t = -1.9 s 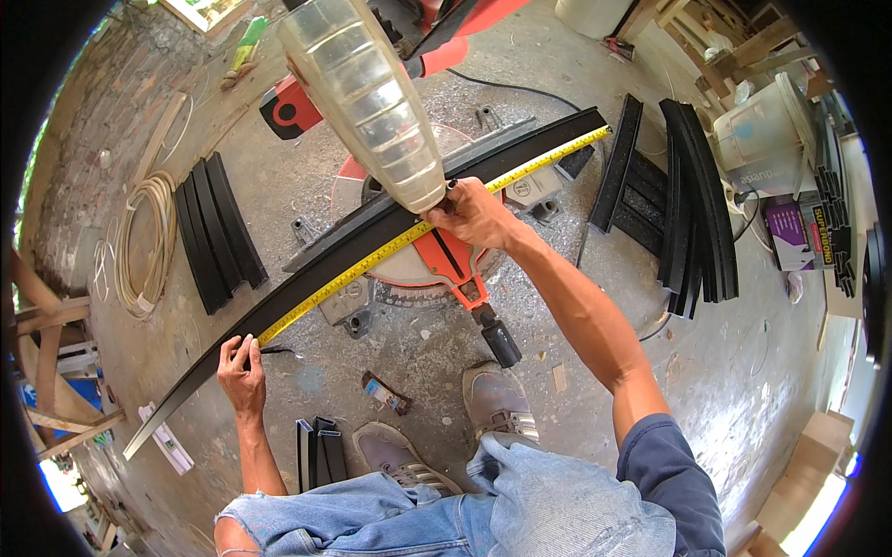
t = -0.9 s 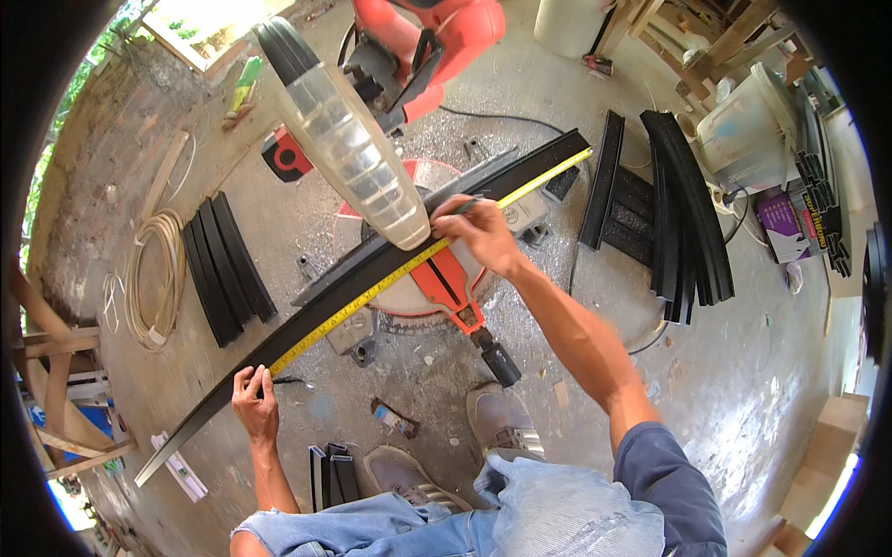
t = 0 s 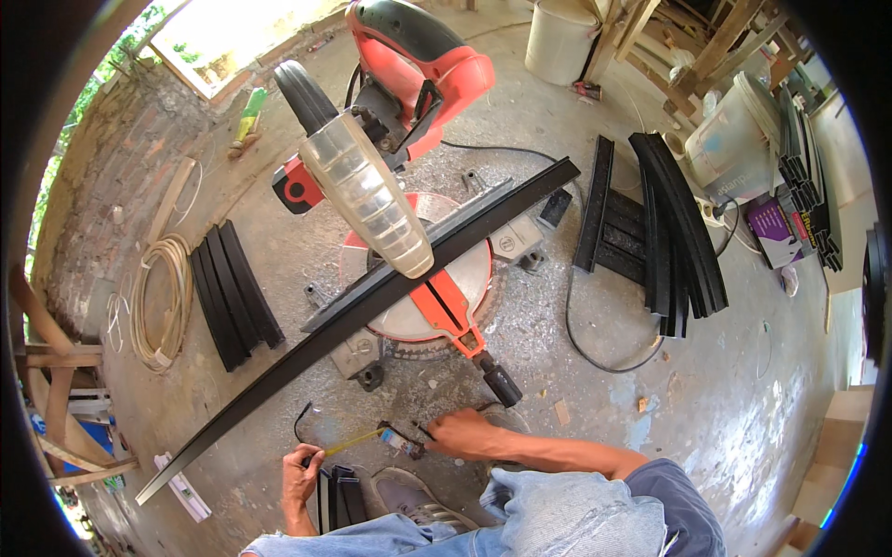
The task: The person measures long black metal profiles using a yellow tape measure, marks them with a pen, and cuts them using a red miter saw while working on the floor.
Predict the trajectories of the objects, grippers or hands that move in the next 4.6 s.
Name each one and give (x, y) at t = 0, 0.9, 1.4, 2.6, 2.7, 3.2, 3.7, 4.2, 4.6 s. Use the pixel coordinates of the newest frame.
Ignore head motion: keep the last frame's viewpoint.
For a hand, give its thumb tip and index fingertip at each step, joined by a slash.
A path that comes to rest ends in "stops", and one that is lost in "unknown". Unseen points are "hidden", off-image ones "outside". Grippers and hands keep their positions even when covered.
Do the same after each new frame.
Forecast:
long black metal profile: (323, 341) (329, 338) (327, 340) (333, 335) (322, 341) (286, 368) (274, 376) (262, 389) (262, 390)
yellow tape measure: (308, 458) (329, 449) stops
red miter saw: (374, 160) (374, 160) (374, 160) (374, 160) (374, 160) (352, 160) (368, 230) (370, 256) (369, 253)
left hand: (322, 454)/(320, 456) (218, 419)/(223, 416) (226, 419)/(227, 415) (236, 410)/(243, 413) (222, 424)/(223, 429) (369, 330)/(366, 302) (382, 330)/(374, 308) (368, 329)/(358, 308) (365, 328)/(355, 308)
right hand: (432, 444)/(439, 435) (532, 201)/(539, 207) (527, 196)/(528, 198) (539, 194)/(539, 201) (531, 194)/(539, 204) (341, 13)/(386, 19) (493, 223)/(493, 151) (500, 283)/(496, 206) (502, 285)/(496, 206)

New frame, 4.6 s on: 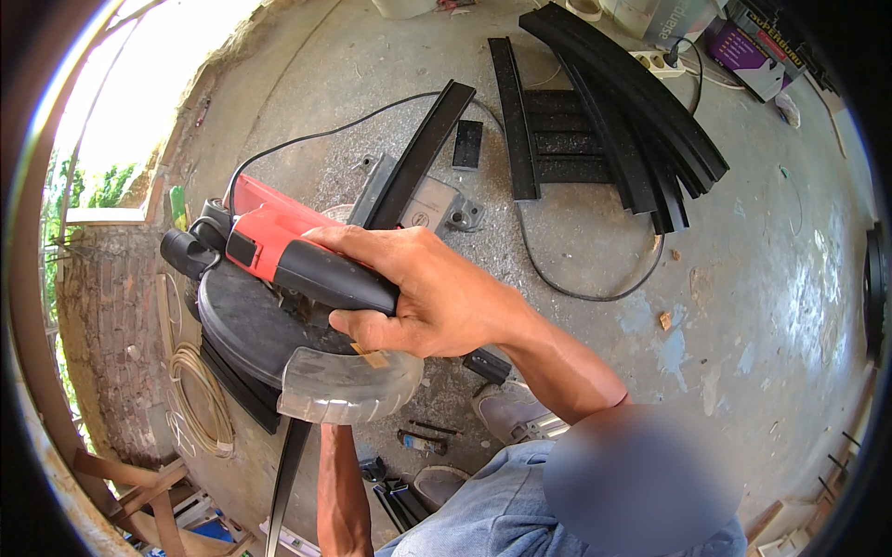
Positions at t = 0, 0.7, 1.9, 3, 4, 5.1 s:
long black metal profile: (294, 443) (294, 442) (295, 442) (303, 422) (313, 415) (311, 413)
red miter saw: (293, 306) (294, 308) (292, 306) (337, 267) (324, 239) (329, 240)
left hand: (347, 354)/(328, 342) (347, 353)/(329, 342) (348, 350)/(331, 341) (368, 323)/(350, 313) (375, 315)/(359, 300) (375, 317)/(355, 303)
right hand: (353, 326)/(314, 241) (354, 324)/(317, 238) (342, 334)/(323, 228) (304, 208)/(329, 249) (279, 167)/(324, 223) (301, 179)/(337, 236)

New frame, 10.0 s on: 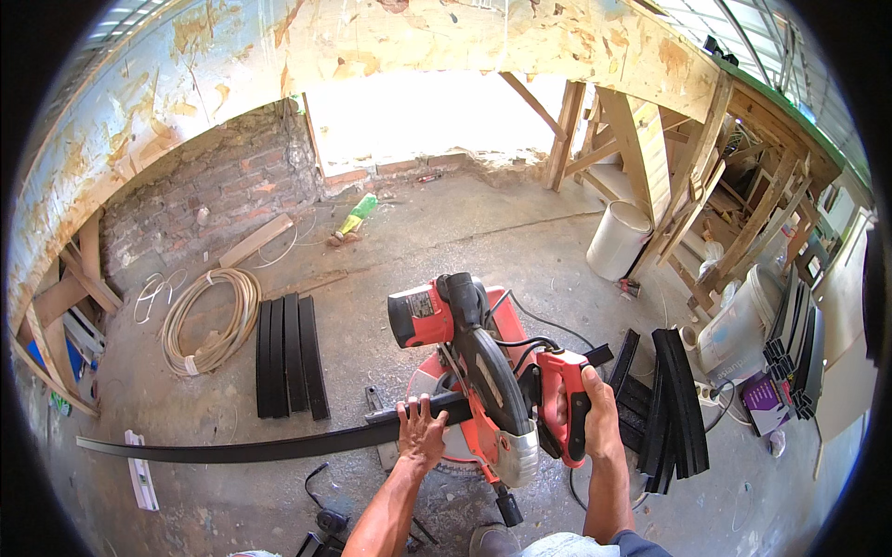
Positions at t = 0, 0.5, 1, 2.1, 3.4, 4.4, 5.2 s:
right hand: (595, 365)/(561, 392) (595, 367)/(559, 394) (597, 371)/(560, 396) (598, 368)/(560, 393) (596, 384)/(561, 404) stops

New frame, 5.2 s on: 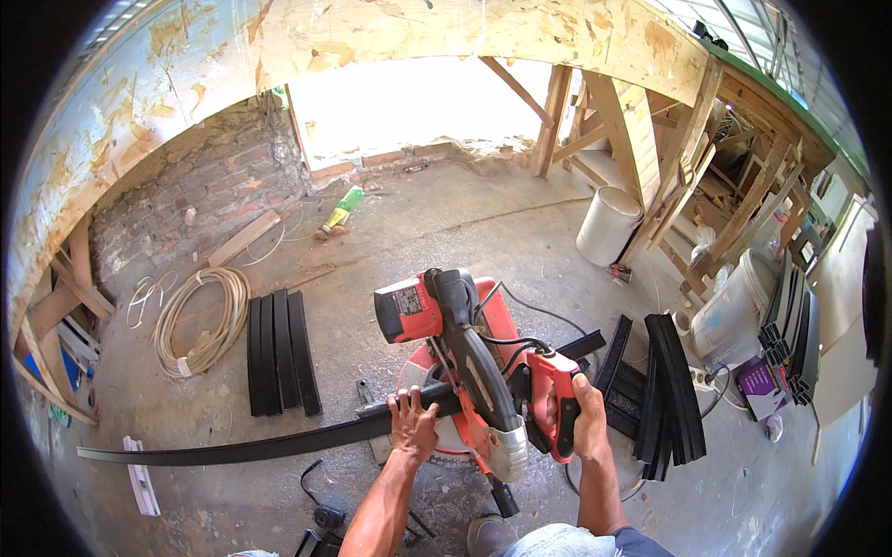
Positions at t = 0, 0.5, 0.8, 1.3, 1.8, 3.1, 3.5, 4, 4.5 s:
long black metal profile: (321, 439) (320, 438) (320, 438) (320, 438) (317, 439) (345, 442) (343, 444) (403, 431) (403, 431)
short black metal profile: hidden hidden hidden hidden hidden (516, 374) (533, 368) (581, 368) (665, 390)
red miter saw: (479, 370) (479, 371) (479, 371) (479, 372) (478, 376) (462, 307) (468, 303) stops
left hand: (434, 422)/(435, 407) (434, 422)/(434, 408) (435, 423)/(433, 409) (435, 423)/(434, 408) (434, 423)/(433, 408) (427, 423)/(429, 411) (409, 442)/(417, 427) (381, 500)/(390, 480) (364, 523)/(366, 476)
right hand: (585, 373)/(550, 395) (584, 381)/(549, 400) (585, 379)/(550, 399) (585, 381)/(549, 400) (583, 398)/(548, 414) (520, 209)/(505, 230) (586, 344)/(595, 350) (615, 347)/(610, 347) (674, 406)/(674, 376)

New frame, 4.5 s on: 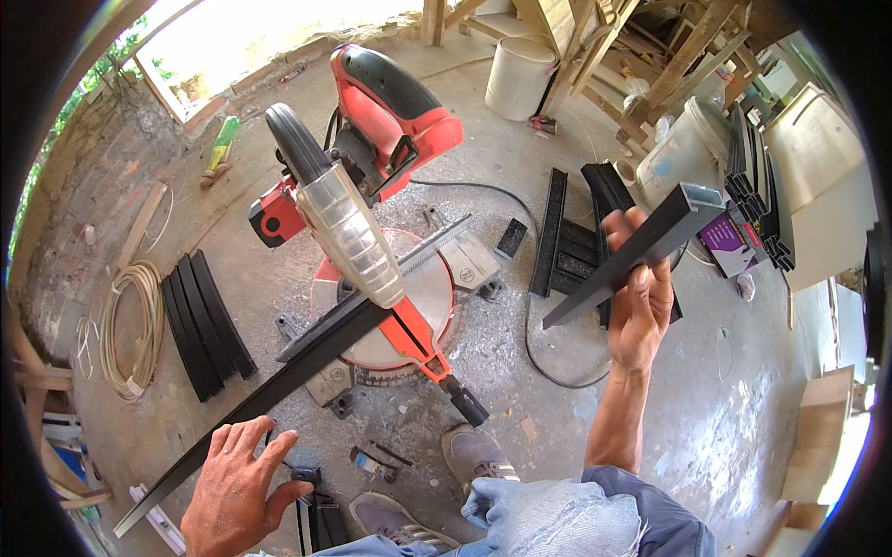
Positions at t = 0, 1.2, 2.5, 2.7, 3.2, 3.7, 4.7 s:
short black metal profile: (630, 256) (613, 284) (206, 299) (70, 368) (119, 428) (178, 367) (118, 438)
yellow tape measure: (305, 476) (305, 476) (305, 476) (305, 476) (318, 462) (197, 402) (262, 399)
left hand: (312, 495)/(292, 441) (293, 495)/(268, 436) (215, 440)/(213, 417) (102, 451)/(104, 432) (112, 447)/(117, 438) (189, 388)/(191, 387) (99, 427)/(93, 431)
right hand: (644, 274)/(636, 234) (615, 310)/(617, 263) (275, 391)/(250, 368) (313, 469)/(291, 471) (328, 483)/(305, 446) (211, 434)/(185, 384) (296, 393)/(274, 359)

